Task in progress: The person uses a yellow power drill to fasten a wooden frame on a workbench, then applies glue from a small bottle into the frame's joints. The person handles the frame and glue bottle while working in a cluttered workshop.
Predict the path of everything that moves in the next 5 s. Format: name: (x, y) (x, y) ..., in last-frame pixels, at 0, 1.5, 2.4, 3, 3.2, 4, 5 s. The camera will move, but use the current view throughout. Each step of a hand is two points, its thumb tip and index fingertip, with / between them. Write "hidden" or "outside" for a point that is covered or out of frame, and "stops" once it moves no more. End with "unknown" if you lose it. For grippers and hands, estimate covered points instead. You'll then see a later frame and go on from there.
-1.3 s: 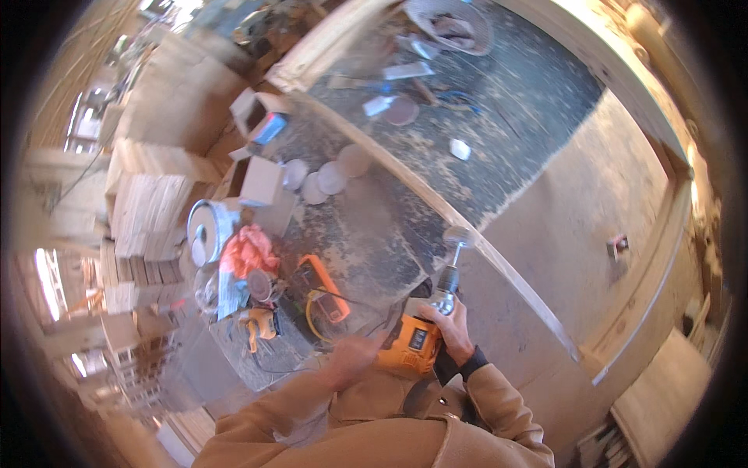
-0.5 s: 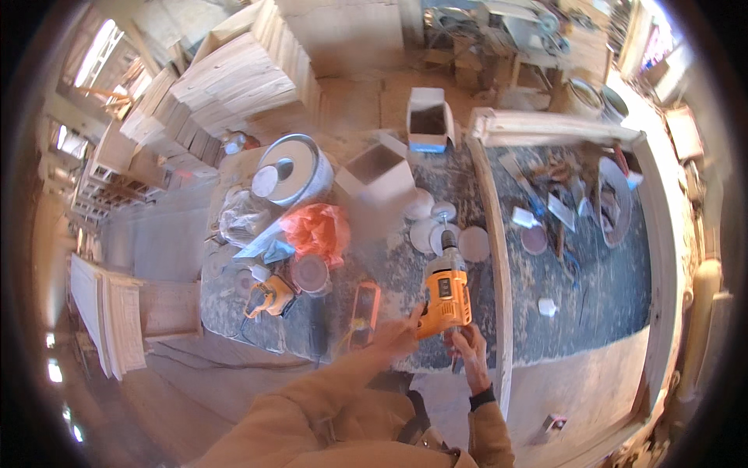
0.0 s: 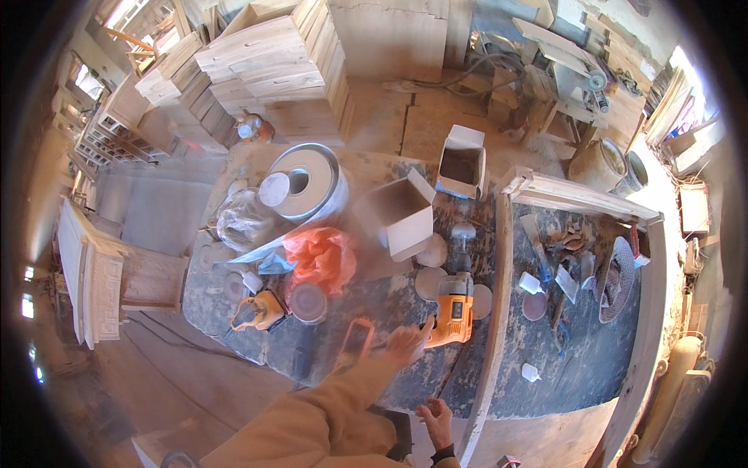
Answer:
left hand: (421, 344)/(429, 317) (437, 434)/(451, 423) (420, 456)/(427, 455) outside outside outside outside
right hand: (421, 407)/(426, 401) (443, 436)/(445, 445) (404, 457)/(413, 455) outside outside outside outside

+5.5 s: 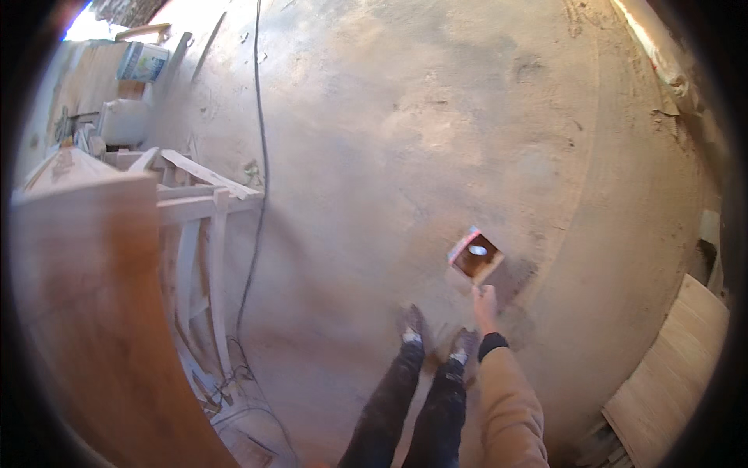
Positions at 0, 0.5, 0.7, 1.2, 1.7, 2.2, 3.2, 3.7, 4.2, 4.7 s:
small open cardboard box with pink flap: (476, 257) (489, 314) (520, 367) hidden hidden hidden (81, 53) (82, 43) (104, 23) (129, 45)
small white glue bottle: (477, 249) (488, 292) (516, 354) hidden hidden hidden hidden hidden (71, 70) (97, 78)
left hand: outside/(335, 461) outside/(341, 459) outside unknown
right hand: (473, 288)/(483, 289) (496, 334)/(500, 338) (528, 381)/(534, 383) (693, 329)/(690, 279) unknown

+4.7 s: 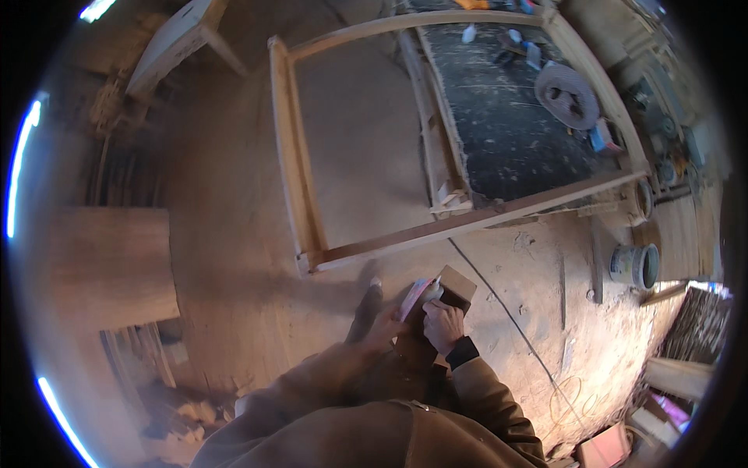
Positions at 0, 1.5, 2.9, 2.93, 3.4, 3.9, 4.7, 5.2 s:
small open cardboard box with pink flap: (432, 307) (392, 302) (386, 310) stops
left hand: (406, 329)/(409, 311) (376, 315)/(375, 295) (371, 318)/(371, 303) stops
right hand: (425, 317)/(427, 317) (389, 262)/(380, 255) (381, 283)/(378, 252) (382, 283)/(379, 252) (387, 282)/(389, 251) (380, 287)/(373, 257) (380, 288)/(375, 258) (373, 289)/(368, 260)

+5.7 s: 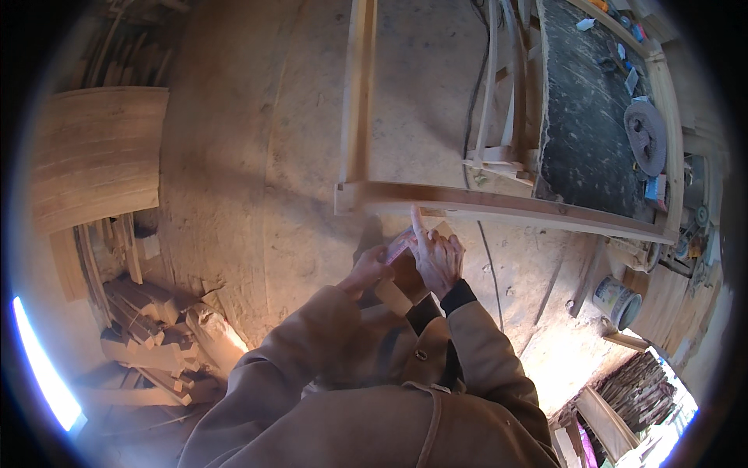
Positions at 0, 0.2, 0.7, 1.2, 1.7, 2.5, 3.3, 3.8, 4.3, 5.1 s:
small open cardboard box with pink flap: (411, 268) (414, 267) (419, 269) (428, 267) (428, 264) (421, 269) (419, 269) (420, 270) (423, 270) (426, 270)
small white glue bottle: hidden hidden (435, 240) (443, 238) (437, 248) (430, 245) (429, 243) (431, 241) (442, 243) (450, 244)
right hand: (410, 241)/(418, 208) (425, 244)/(433, 212) (434, 262)/(434, 246) (436, 262)/(446, 249) (430, 256)/(441, 244) (431, 239)/(433, 247) (436, 232)/(436, 241) (436, 231)/(437, 238) (446, 235)/(445, 235) (456, 237)/(453, 239)

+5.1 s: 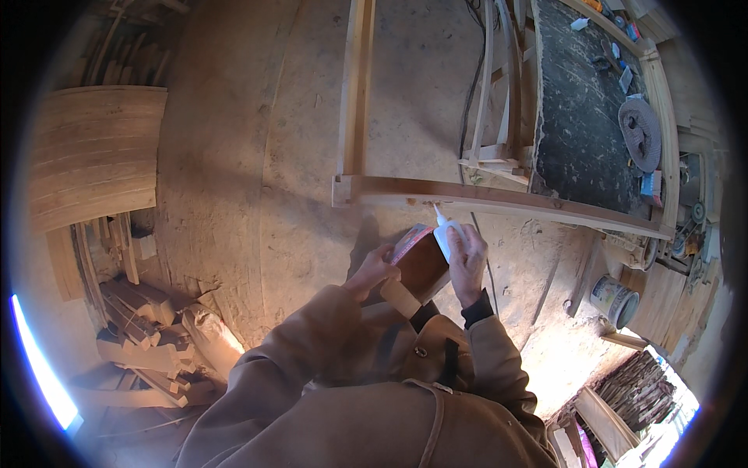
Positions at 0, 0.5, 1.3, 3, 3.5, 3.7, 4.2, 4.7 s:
small white glue bottle: (446, 236) (444, 235) (448, 235) (432, 234) stops
right hand: (452, 229)/(450, 231) (449, 226)/(448, 227) (453, 227)/(452, 235) (423, 261)/(425, 264) (434, 240)/(436, 241) (441, 211)/(442, 211) (437, 207)/(437, 205) (441, 208)/(440, 204)

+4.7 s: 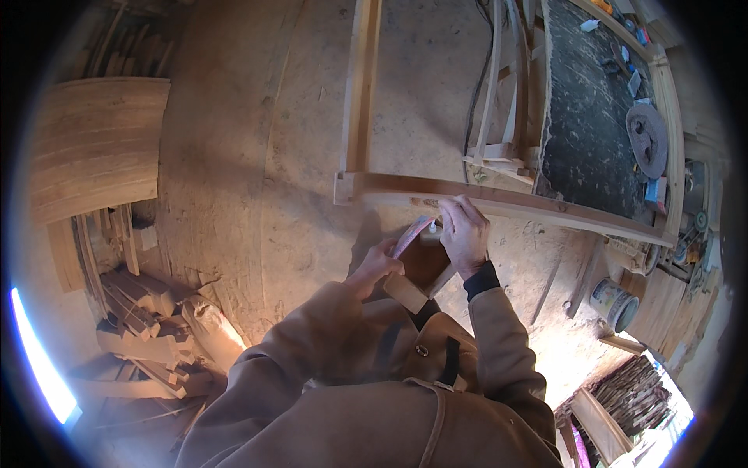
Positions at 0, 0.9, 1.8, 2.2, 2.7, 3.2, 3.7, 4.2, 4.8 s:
small white glue bottle: (434, 229) (440, 238) (434, 237) (432, 237) (432, 236) (433, 236) (434, 238) (433, 250) (452, 219)
right hand: (445, 208)/(444, 204) (422, 267)/(424, 269) (458, 208)/(457, 209) (460, 207)/(458, 200) (449, 232)/(454, 200) (441, 252)/(449, 224) (435, 250)/(442, 233) (431, 259)/(438, 245) (452, 223)/(461, 214)

